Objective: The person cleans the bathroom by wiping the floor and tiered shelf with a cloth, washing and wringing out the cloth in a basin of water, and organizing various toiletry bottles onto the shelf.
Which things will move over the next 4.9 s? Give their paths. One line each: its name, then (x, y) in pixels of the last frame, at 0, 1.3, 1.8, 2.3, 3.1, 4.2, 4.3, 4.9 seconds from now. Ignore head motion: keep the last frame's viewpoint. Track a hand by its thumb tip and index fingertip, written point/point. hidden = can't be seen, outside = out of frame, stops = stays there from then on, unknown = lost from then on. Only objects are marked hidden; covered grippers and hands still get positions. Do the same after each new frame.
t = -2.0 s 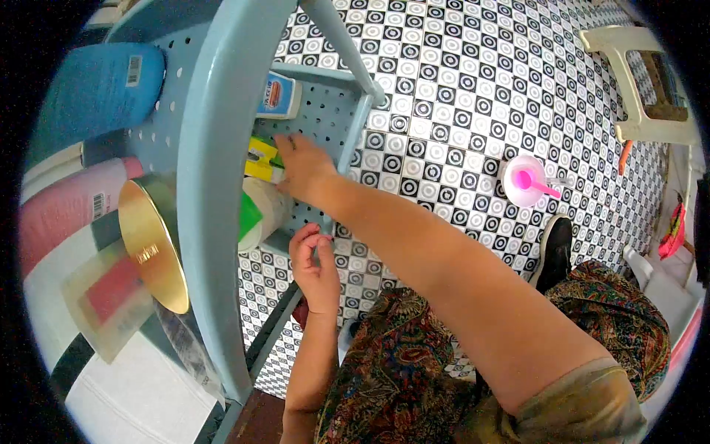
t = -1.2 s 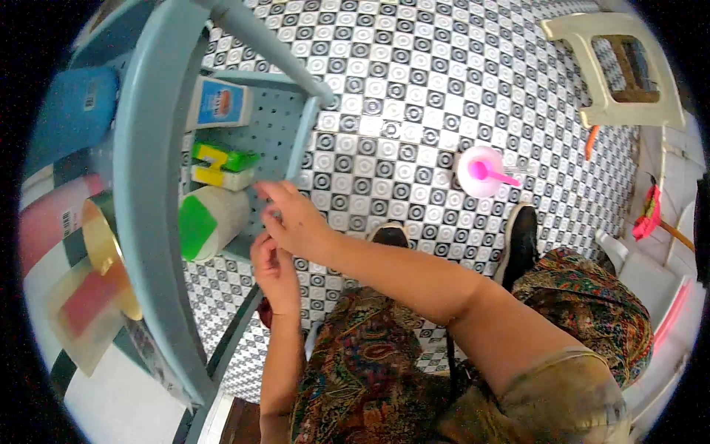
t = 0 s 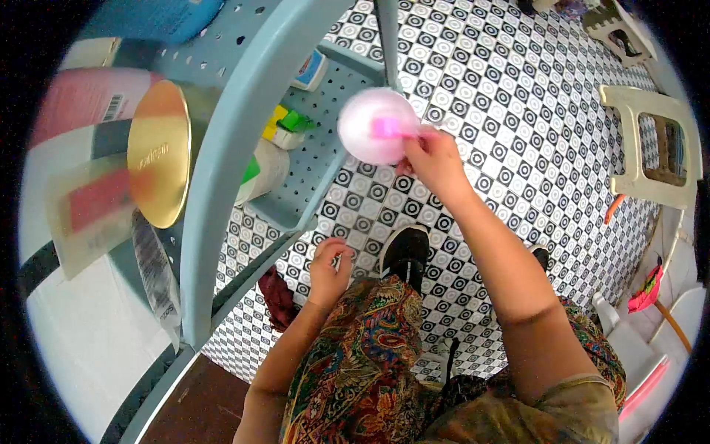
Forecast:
translucent bowl with pink scoop: (378, 127) (336, 86) stops
pale blue box container: hidden hidden hidden (308, 337) (316, 337) (305, 155) (301, 152) (308, 151)
right hand: (406, 139)/(399, 143) (420, 128)/(411, 125) (484, 171)/(482, 160) (595, 249)/(593, 230) unknown

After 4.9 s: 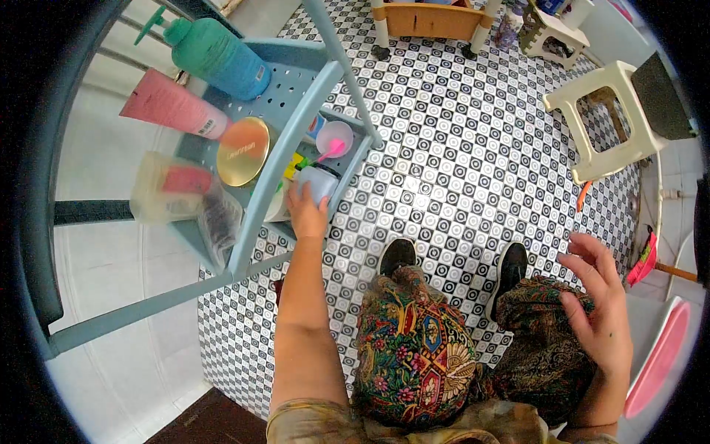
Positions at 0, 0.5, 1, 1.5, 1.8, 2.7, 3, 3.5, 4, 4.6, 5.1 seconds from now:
maroon cloth: (277, 292) (277, 292) (277, 292) (277, 292) (277, 292) (277, 292) (277, 292) (277, 292) (277, 292) (277, 292) (291, 308)
left hand: (323, 202)/(304, 180) (316, 213)/(311, 196) (302, 322)/(298, 323) (267, 360)/(238, 335) (206, 405)/(212, 362) (590, 282)/(589, 261) (588, 289)/(589, 266) (607, 281)/(605, 255) (600, 265)/(601, 213) (275, 350)/(277, 348) (305, 328)/(295, 320)
right hand: (572, 298)/(571, 261) (584, 306)/(591, 271) (587, 311)/(596, 283) (581, 292)/(588, 264) (590, 274)/(598, 243) (586, 248)/(592, 217) (590, 257)/(594, 226) (671, 292)/(681, 275) (664, 376)/(670, 367) (667, 317)/(667, 311) (664, 343)/(664, 337)

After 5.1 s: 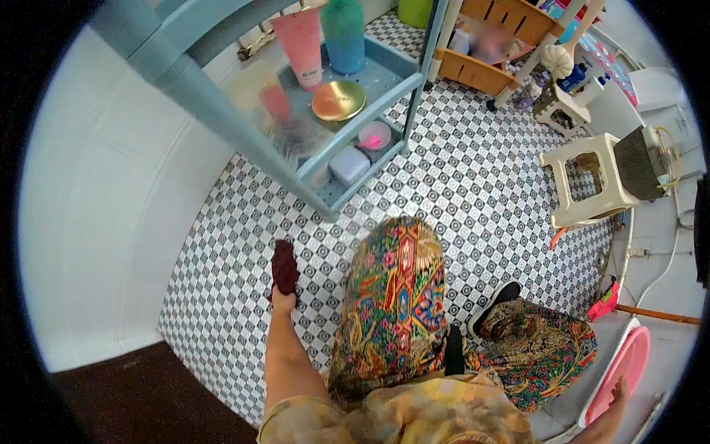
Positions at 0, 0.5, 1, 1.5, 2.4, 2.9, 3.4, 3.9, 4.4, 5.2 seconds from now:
maroon cloth: (285, 268) (289, 272) (456, 292) (667, 285) (609, 389) (605, 391) (606, 383) (608, 379) (606, 380) (625, 386)
left hand: (291, 292)/(282, 284) (300, 291)/(290, 294) (326, 217)/(329, 200) unknown
right hand: (625, 365)/(625, 363) (620, 378)/(620, 376) (635, 367)/(642, 360) unknown

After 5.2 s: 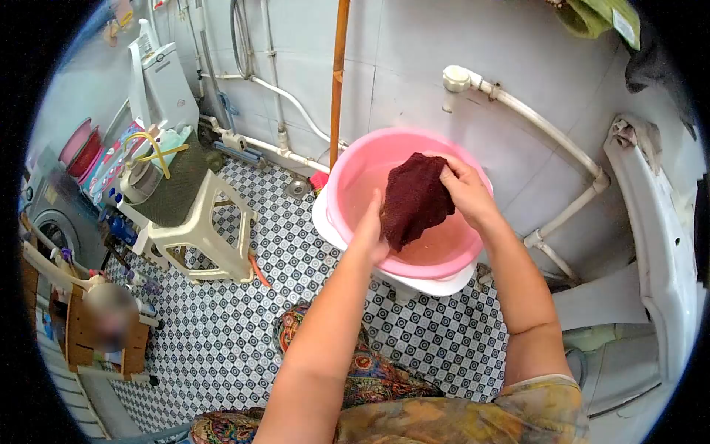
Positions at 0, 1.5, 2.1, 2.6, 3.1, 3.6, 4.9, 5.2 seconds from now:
maroon cloth: (416, 200) (403, 195) (424, 213) (407, 217) (396, 200) (395, 201) (405, 206) (402, 194)
left hand: (384, 195)/(401, 196) (390, 187)/(406, 184) (398, 180)/(402, 191) (402, 232)/(388, 206) (384, 178)/(403, 183) (381, 186)/(392, 187) (388, 178)/(412, 186) (392, 181)/(411, 180)
right hand: (436, 168)/(423, 158) (390, 199)/(395, 185) (432, 172)/(423, 179) (426, 231)/(413, 205) (388, 210)/(387, 187) (379, 199)/(384, 193) (418, 210)/(401, 185) (389, 199)/(391, 179)

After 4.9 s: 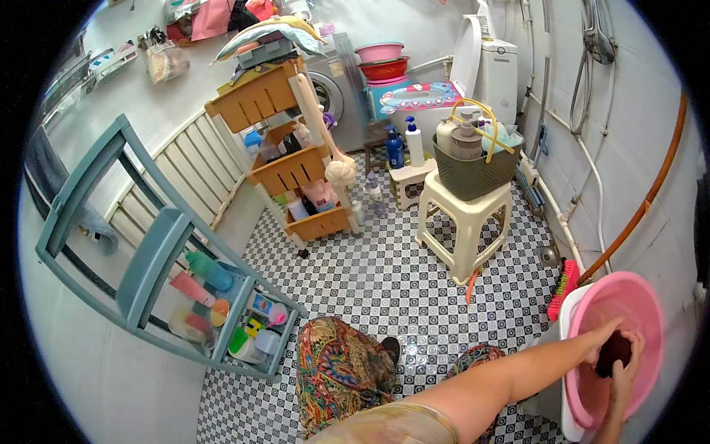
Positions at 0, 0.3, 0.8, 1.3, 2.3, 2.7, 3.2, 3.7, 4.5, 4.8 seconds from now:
maroon cloth: (614, 352) (622, 343) (602, 367) (606, 364) (630, 344) (628, 346) (631, 366) (625, 355) (613, 369) (624, 361)
left hand: (622, 321)/(626, 342) (624, 326)/(631, 337) (621, 330)/(627, 340) (590, 350)/(607, 327) (631, 358)/(630, 332) (629, 359)/(630, 355) (640, 354)/(625, 379) (610, 376)/(612, 362) (629, 367)/(613, 381) (610, 379)/(619, 361)
right hand: (618, 363)/(627, 336) (619, 340)/(630, 327) (625, 341)/(627, 338) (619, 359)/(630, 350) (653, 342)/(647, 326) (642, 352)/(640, 345) (654, 352)/(649, 341) (631, 338)/(632, 339) (628, 361)/(638, 340) (625, 364)/(634, 341)

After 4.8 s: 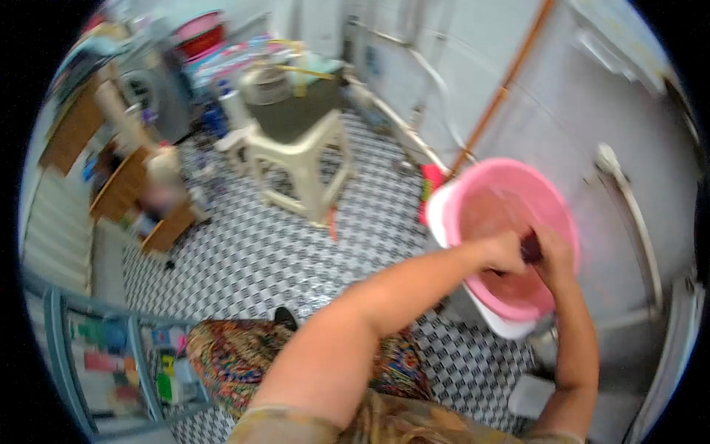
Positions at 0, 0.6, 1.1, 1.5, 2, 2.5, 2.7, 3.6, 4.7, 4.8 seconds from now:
maroon cloth: (530, 248) (520, 251) (512, 234) (407, 190) (267, 230) (262, 253) (258, 258) (259, 253) (209, 308) (193, 312)
left hand: (523, 269)/(524, 248) (505, 251)/(513, 235) (495, 244)/(500, 221) (414, 223)/(407, 185) (250, 239)/(260, 225) (187, 237)/(201, 234) (218, 244)/(240, 233) (237, 249)/(244, 235) (202, 274)/(213, 271) (177, 278)/(187, 282)
right hand: (534, 250)/(533, 225) (511, 265)/(518, 252) (506, 252)/(513, 229) (438, 216)/(453, 182) (273, 212)/(275, 207) (277, 229)/(275, 228) (273, 229)/(268, 233) (274, 217)/(269, 215) (214, 314)/(199, 304) (183, 292)/(173, 288)

